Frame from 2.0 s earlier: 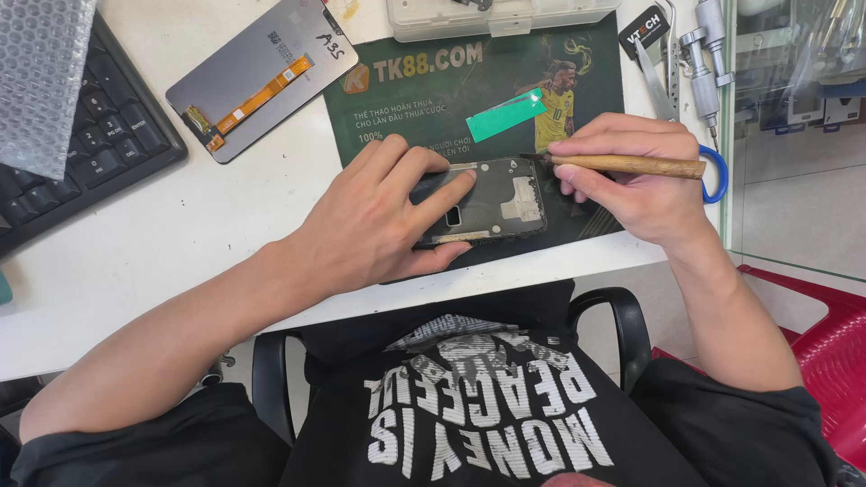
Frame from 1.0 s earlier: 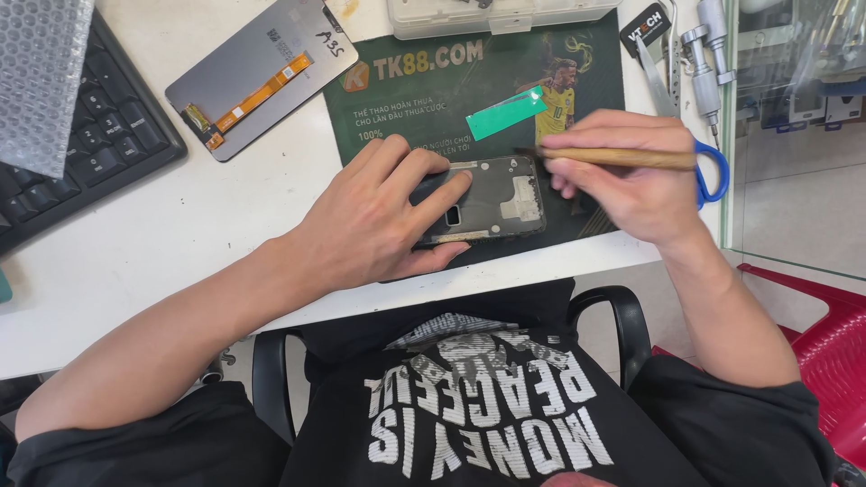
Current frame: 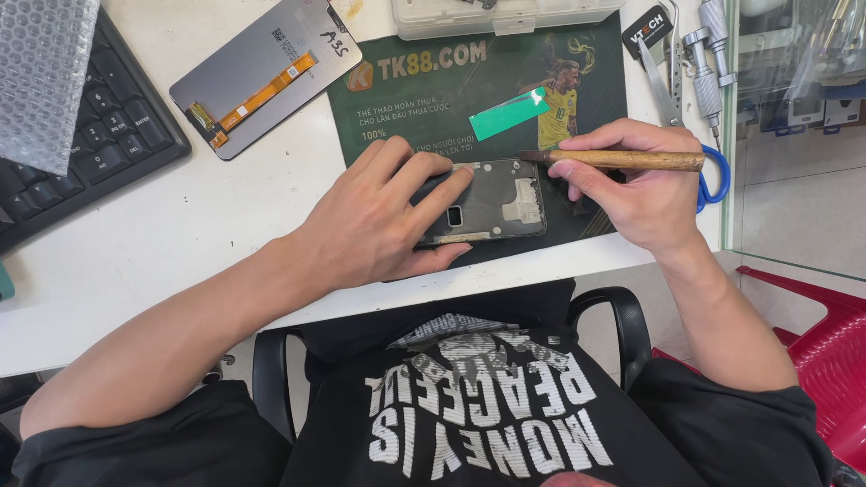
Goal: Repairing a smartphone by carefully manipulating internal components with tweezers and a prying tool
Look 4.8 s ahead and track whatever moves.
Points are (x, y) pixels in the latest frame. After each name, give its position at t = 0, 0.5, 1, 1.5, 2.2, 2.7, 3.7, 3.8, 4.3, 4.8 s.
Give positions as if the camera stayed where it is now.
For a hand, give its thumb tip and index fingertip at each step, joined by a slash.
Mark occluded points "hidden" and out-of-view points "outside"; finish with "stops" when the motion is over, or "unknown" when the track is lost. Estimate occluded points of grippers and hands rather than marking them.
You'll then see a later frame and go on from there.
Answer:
wooden-handled prying blade: (612, 160) (614, 162) (597, 162) (602, 163) (638, 140) stops
curved metal tweezers: (675, 64) (675, 64) (675, 64) (675, 64) (675, 64) (675, 64) (692, 66) (666, 86) (552, 175) (544, 187)
right hand: (554, 162)/(564, 150) (557, 165)/(567, 153) (543, 171)/(549, 150) (545, 167)/(556, 152) (646, 157)/(650, 105) (710, 49)/(703, 33) (759, 0)/(722, 38) (711, 11)/(723, 34) (554, 179)/(562, 164) (538, 188)/(543, 182)

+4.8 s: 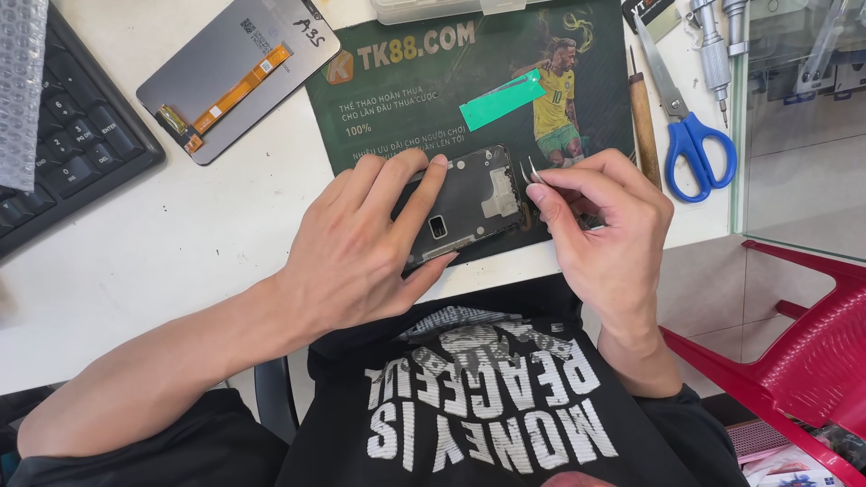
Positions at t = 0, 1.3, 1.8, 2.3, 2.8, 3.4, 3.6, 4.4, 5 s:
curved metal tweezers: (539, 183) (521, 175) (514, 169) (520, 175) (519, 172) (525, 193) (522, 185) (522, 178) (526, 192)
right hand: (533, 183)/(538, 177) (523, 173)/(520, 172) (518, 167)/(515, 166) (524, 174)/(522, 170) (523, 172)/(521, 172) (527, 193)/(526, 193) (525, 186)/(524, 184) (524, 180)/(524, 182) (530, 195)/(528, 197)

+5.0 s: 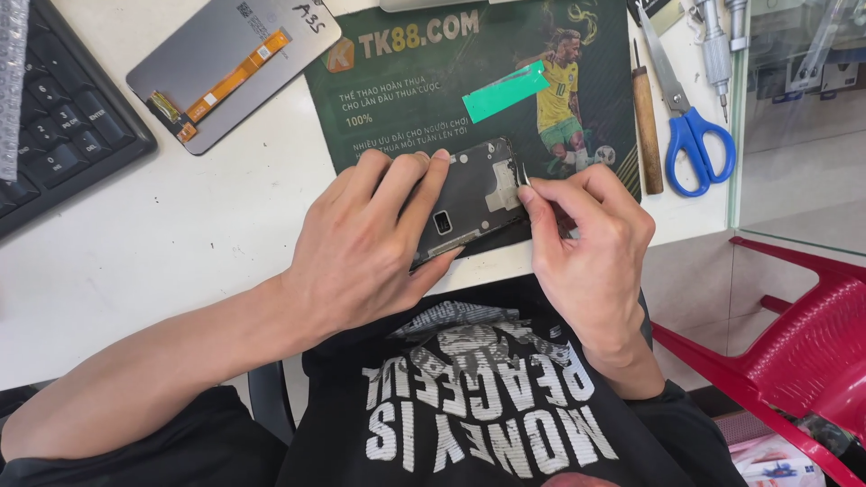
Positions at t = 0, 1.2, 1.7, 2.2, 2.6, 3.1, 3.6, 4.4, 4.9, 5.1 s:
curved metal tweezers: (528, 184) (531, 194) (526, 183) (529, 193) (528, 186) (529, 197) (534, 207) (522, 172) (514, 155) (518, 161)
right hand: (532, 187)/(530, 189) (532, 193)/(533, 193) (529, 184)/(525, 187) (532, 194)/(531, 197) (530, 189)/(528, 191) (533, 200)/(531, 205) (536, 209)/(534, 213) (525, 172)/(524, 177) (519, 156)/(517, 163) (523, 161)/(520, 165)

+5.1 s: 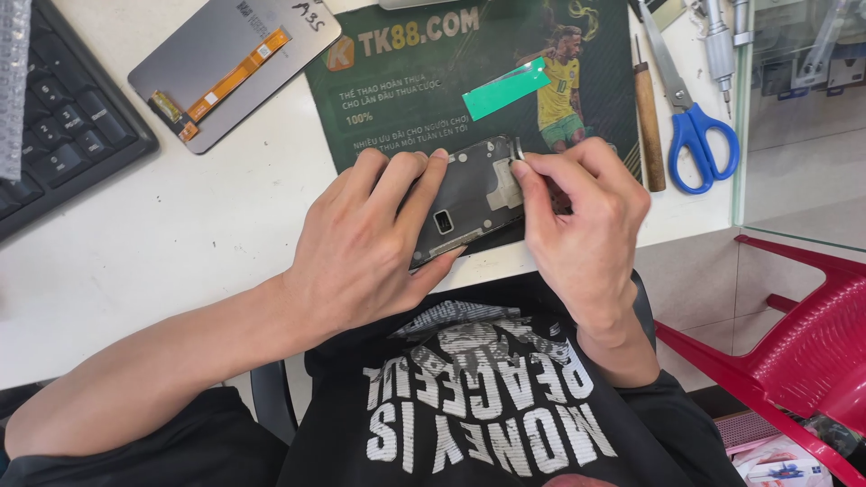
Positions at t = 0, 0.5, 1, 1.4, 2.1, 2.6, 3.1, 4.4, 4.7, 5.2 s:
curved metal tweezers: (522, 158) (523, 160) (520, 158) (515, 153) (516, 153) (521, 153) (522, 142) stops
left hand: (460, 248)/(441, 152) (462, 248)/(441, 150) (461, 251)/(441, 151) (462, 248)/(441, 152) (461, 249)/(440, 151) (463, 251)/(439, 152) (457, 249)/(440, 148) (437, 245)/(437, 146) stops
right hand: (527, 158)/(524, 162) (527, 159)/(525, 162) (523, 157)/(522, 162) (521, 154)/(521, 160) (523, 157)/(519, 164) (526, 153)/(524, 156) (522, 139)/(529, 139) (525, 136)/(527, 137) (522, 135)/(527, 132) (529, 126)/(529, 129)

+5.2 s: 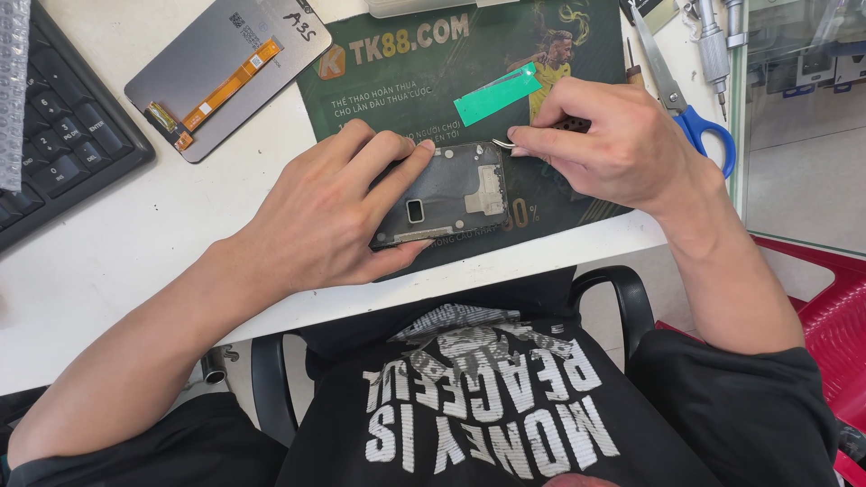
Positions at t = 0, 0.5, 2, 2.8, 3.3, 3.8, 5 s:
smartphone frame without screen: (434, 196) (435, 196) (442, 191) (450, 227) (462, 264) (446, 223) (449, 202)
curved metal tweezers: (511, 146) (520, 135) (561, 152) (588, 193) (644, 260) (620, 206) (517, 146)
left hand: (432, 245)/(426, 149) (431, 248)/(427, 150) (443, 232)/(439, 145) (438, 292)/(429, 213) (438, 326)/(412, 250) (443, 280)/(427, 190) (439, 236)/(436, 183)
right hand: (518, 130)/(518, 134) (517, 134)/(523, 129) (520, 159)/(531, 128) (546, 155)/(548, 171) (595, 223)/(576, 201) (582, 196)/(584, 146) (525, 137)/(513, 140)

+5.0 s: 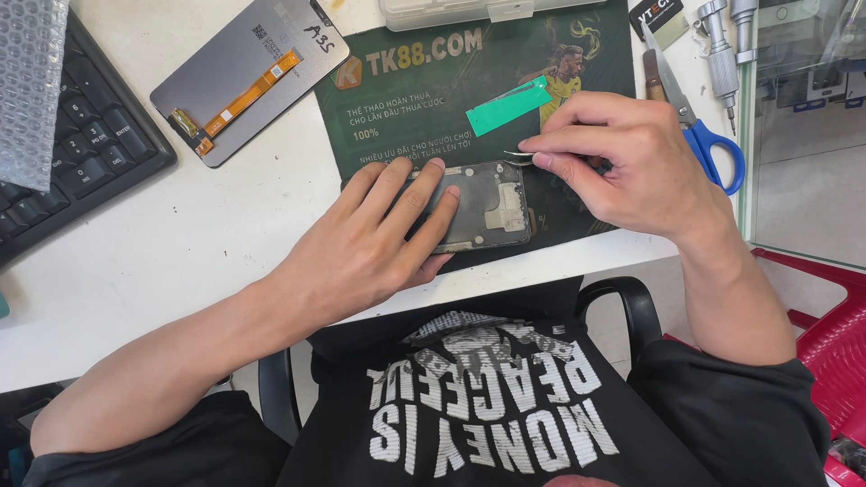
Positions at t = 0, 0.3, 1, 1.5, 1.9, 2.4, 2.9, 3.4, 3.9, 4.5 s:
curved metal tweezers: (528, 157) (527, 158) (509, 164) (521, 161) (496, 165) (485, 167) (487, 165) (487, 167) (462, 169) (447, 171)
right hand: (536, 148)/(524, 151) (534, 149)/(523, 149) (515, 153)/(503, 151) (526, 155)/(515, 152) (505, 159)/(493, 154) (496, 157)/(483, 159) (492, 161)/(490, 157) (491, 159)/(491, 160) (470, 162)/(470, 163) (454, 162)/(456, 166)

